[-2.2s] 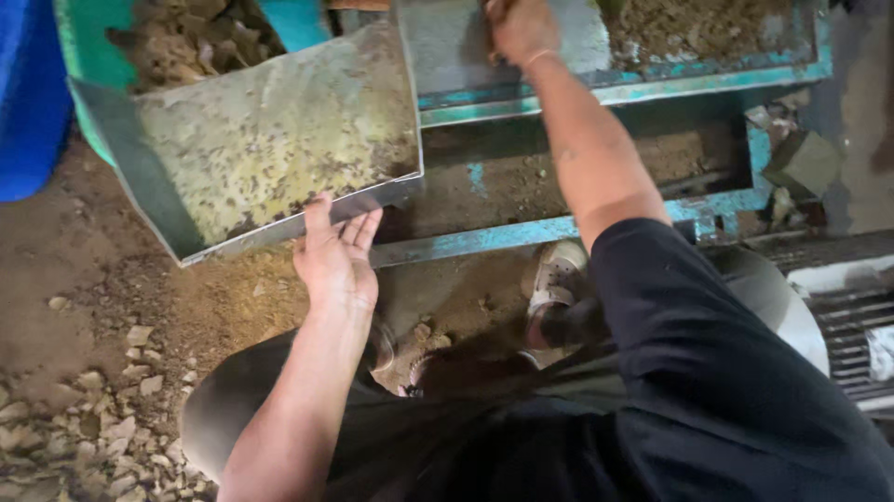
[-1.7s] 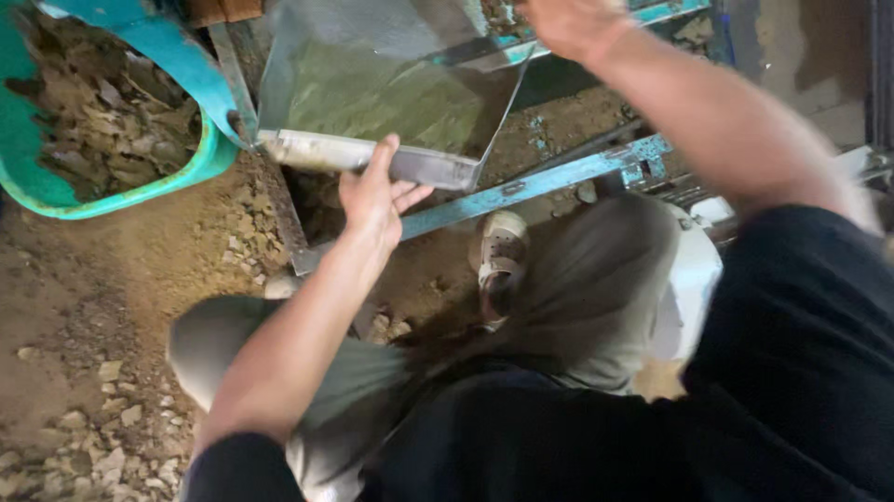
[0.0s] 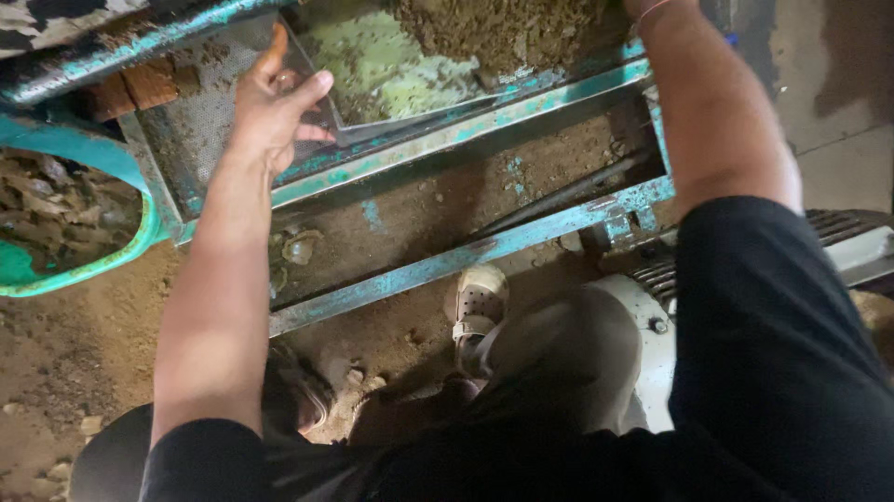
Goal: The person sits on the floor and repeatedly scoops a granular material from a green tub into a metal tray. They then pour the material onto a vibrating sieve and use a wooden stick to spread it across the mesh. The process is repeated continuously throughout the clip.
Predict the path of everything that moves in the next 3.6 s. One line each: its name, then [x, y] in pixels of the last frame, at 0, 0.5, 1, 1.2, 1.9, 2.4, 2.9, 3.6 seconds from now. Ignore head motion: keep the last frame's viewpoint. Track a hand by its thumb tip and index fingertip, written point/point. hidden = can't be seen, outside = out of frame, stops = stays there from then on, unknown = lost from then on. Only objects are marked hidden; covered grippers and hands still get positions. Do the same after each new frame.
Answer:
metal scoop tray: [419, 63] [481, 25] [496, 11] [475, 13] [409, 54] [215, 301] outside hidden
flat wooden stick: hidden hidden hidden hidden hidden [236, 184] outside [257, 211]
left hand: [327, 81]/[280, 31] [395, 25]/outside [434, 26]/outside [426, 43]/[372, 1] [427, 87]/[325, 65] [272, 322]/[254, 302] outside unknown

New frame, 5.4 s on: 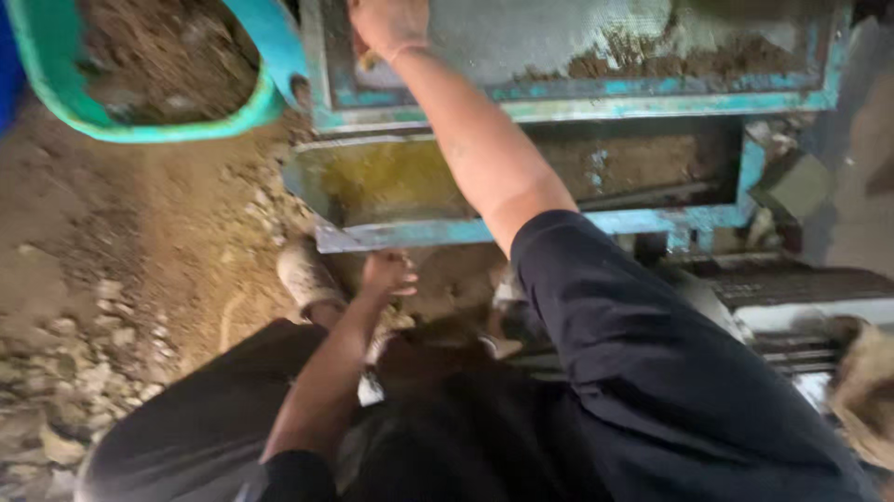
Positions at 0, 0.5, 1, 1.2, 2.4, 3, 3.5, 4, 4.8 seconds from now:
metal scoop tray: [384, 181] [384, 181] [384, 181] [384, 181] [384, 181] [384, 181] [384, 181] [384, 181] [474, 130]
left hand: [405, 253]/[416, 252] [386, 280]/[382, 274] [307, 322]/[300, 311] [267, 350]/[258, 342] outside outside outside [267, 483]/[256, 475] [292, 496]/[287, 490]

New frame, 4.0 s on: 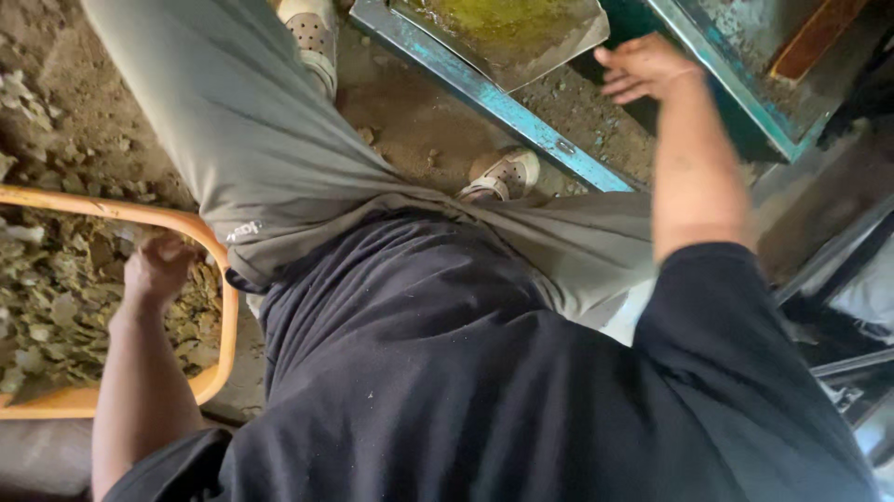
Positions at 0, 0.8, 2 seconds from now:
metal scoop tray: [503, 28] [688, 40] hidden
left hand: [194, 248]/[179, 235] [214, 279]/[204, 273] [129, 219]/[126, 215]
right hand: [598, 53]/[605, 58] [816, 62]/[832, 65] unknown

